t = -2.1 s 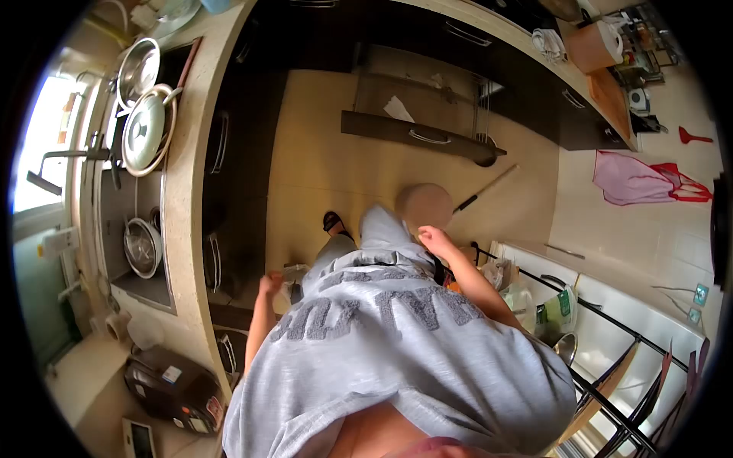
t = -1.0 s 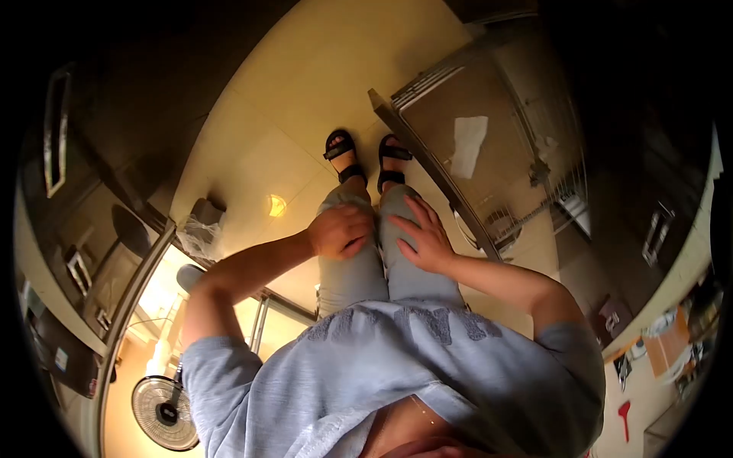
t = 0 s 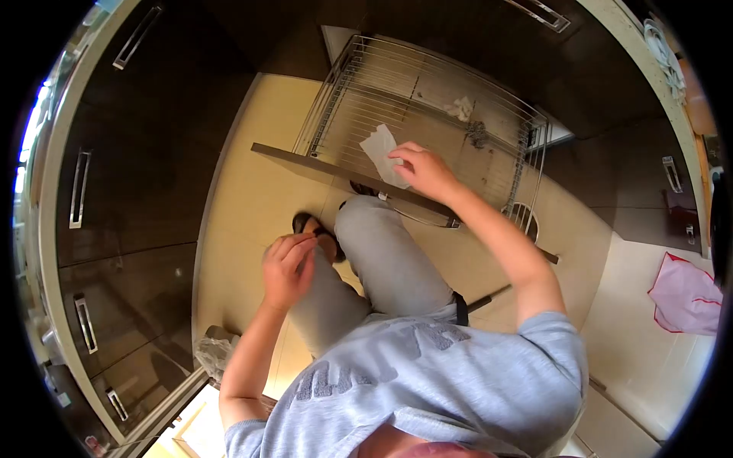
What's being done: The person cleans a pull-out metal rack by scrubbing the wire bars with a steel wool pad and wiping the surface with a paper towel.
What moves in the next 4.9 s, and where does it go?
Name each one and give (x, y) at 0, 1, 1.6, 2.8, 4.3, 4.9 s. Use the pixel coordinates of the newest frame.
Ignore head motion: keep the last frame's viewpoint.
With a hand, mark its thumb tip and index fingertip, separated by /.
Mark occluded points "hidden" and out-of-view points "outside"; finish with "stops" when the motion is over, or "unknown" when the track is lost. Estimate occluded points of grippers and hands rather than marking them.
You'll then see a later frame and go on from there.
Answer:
white paper towel sheet: (385, 153) (372, 169) (379, 200) (396, 199) (381, 209) (371, 213)
steel wool pad: (478, 135) (476, 133) (510, 137) (408, 127) (426, 92) (480, 103)
crumpled damp paper towel: (459, 109) (459, 109) (459, 109) (390, 119) (365, 137) (365, 137)
left hand: (311, 250)/(314, 242) (379, 120)/(379, 115) (381, 156)/(385, 147) (380, 161)/(385, 151) (386, 176)/(391, 160) (373, 178)/(377, 164)
right hand: (395, 170)/(389, 159) (471, 138)/(478, 128) (501, 130)/(505, 130) (406, 131)/(404, 114) (430, 94)/(431, 88) (477, 102)/(486, 99)

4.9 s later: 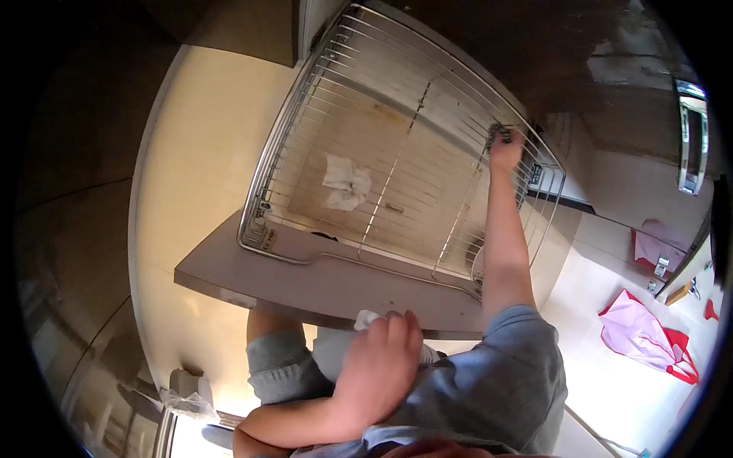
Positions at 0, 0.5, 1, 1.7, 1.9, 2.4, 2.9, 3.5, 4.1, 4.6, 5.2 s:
white paper towel sheet: (365, 319) (358, 317) (358, 320) (357, 317) (355, 318) (359, 315) (354, 318) (350, 322) stops
steel wool pad: (499, 135) (503, 135) (480, 105) (501, 120) (478, 106) (529, 136) (545, 153) (506, 102) (432, 42) (397, 22) (453, 55)
left hand: (403, 351)/(406, 320) (391, 341)/(391, 321) (389, 345)/(390, 321) (384, 345)/(387, 322) (385, 346)/(390, 322) (385, 342)/(393, 320) (383, 348)/(394, 319) (378, 352)/(389, 322) (377, 349)/(386, 320) (378, 354)/(383, 323) (373, 357)/(380, 323)
right hand: (495, 132)/(507, 130) (504, 126)/(519, 132) (488, 107)/(493, 105) (506, 113)/(508, 116) (490, 103)/(493, 106) (535, 131)/(545, 137) (545, 138)/(554, 142) (500, 102)/(504, 96) (430, 53)/(441, 47) (392, 32)/(401, 23) (445, 57)/(449, 43)

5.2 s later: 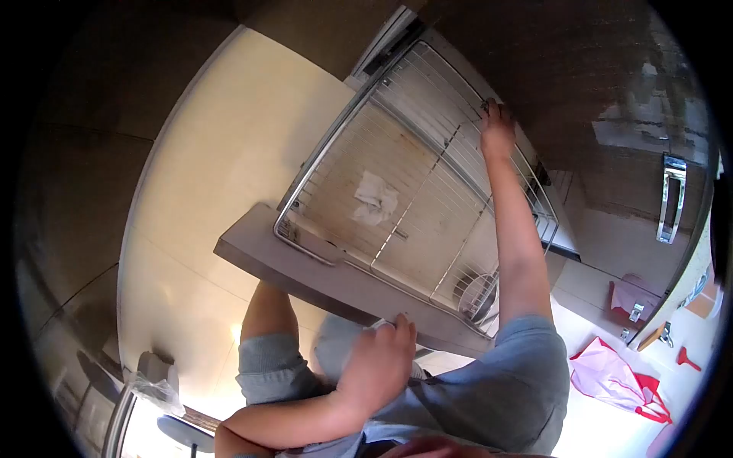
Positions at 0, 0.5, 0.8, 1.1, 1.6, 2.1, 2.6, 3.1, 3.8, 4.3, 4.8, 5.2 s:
steel wool pad: (489, 108) (482, 100) (443, 57) (428, 38) (433, 48) (435, 51) (436, 48) (446, 53) (495, 122) (503, 127) (485, 105) (482, 156)
right hand: (482, 108)/(488, 96) (474, 105)/(483, 92) (436, 62)/(442, 47) (428, 55)/(432, 39) (427, 50)/(438, 33) (421, 49)/(427, 43) (424, 47)/(431, 44) (427, 47)/(437, 45) (488, 111)/(495, 108) (496, 123)/(505, 121) (478, 107)/(488, 97) (477, 154)/(490, 143)

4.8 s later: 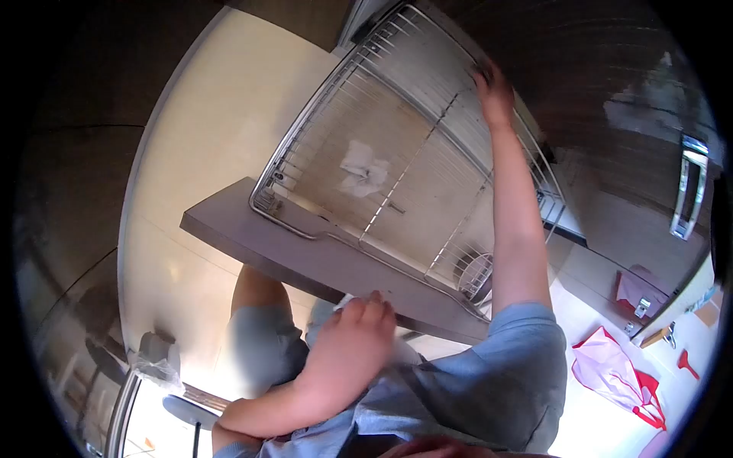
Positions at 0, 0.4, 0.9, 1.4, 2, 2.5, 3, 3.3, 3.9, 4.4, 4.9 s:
white paper towel sheet: (346, 302) (346, 308) (317, 302) (316, 304) (318, 306) (316, 307) (316, 307) (313, 307) (320, 307) (313, 305) (313, 305)
steel wool pad: (482, 72) (477, 125) (471, 87) (454, 68) (460, 74) (444, 66) (445, 68) (427, 48) (412, 58) (424, 68) (414, 70)
left hand: (375, 338)/(384, 310) (359, 349)/(390, 313) (328, 333)/(356, 299) (333, 331)/(357, 297) (336, 335)/(355, 299) (329, 335)/(352, 301) (327, 335)/(352, 302) (328, 338)/(350, 305) (332, 331)/(358, 300) (332, 334)/(356, 300) (327, 334)/(354, 300)
right hand: (474, 74)/(486, 64) (472, 123)/(486, 111) (466, 85)/(479, 79) (451, 73)/(459, 63) (453, 70)/(460, 68) (445, 63)/(452, 61) (440, 55)/(446, 55) (427, 47)/(430, 44) (403, 58)/(413, 49) (421, 67)/(430, 59) (412, 69)/(417, 61)

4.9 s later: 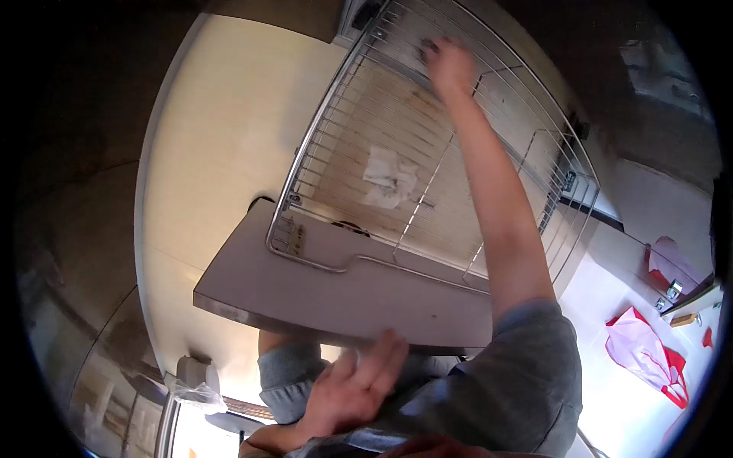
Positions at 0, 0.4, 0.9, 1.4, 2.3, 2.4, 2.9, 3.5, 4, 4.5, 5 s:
steel wool pad: (429, 52) (468, 87) (458, 90) (459, 89) (456, 83) (465, 92) (430, 68) (451, 65) (507, 108) (484, 91) (500, 102)
right hand: (427, 50)/(431, 40) (464, 89)/(467, 77) (455, 91)/(457, 83) (452, 88)/(453, 82) (451, 85)/(450, 83) (457, 92)/(458, 89) (430, 72)/(430, 63) (453, 66)/(455, 60) (505, 98)/(511, 99) (481, 91)/(485, 85) (498, 110)/(496, 98)

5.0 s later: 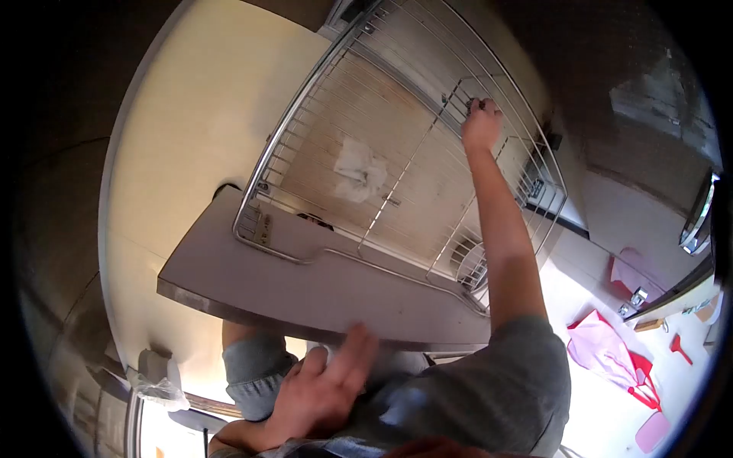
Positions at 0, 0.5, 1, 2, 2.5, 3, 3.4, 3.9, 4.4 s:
steel wool pad: (476, 106) (471, 102) (455, 90) (388, 69) (347, 66) (343, 60) (355, 65) (351, 52) (358, 64)
right hand: (473, 114)/(473, 103) (466, 109)/(466, 99) (448, 97)/(457, 87) (383, 72)/(391, 58) (347, 65)/(350, 59) (344, 63)/(343, 60) (352, 67)/(351, 66) stops

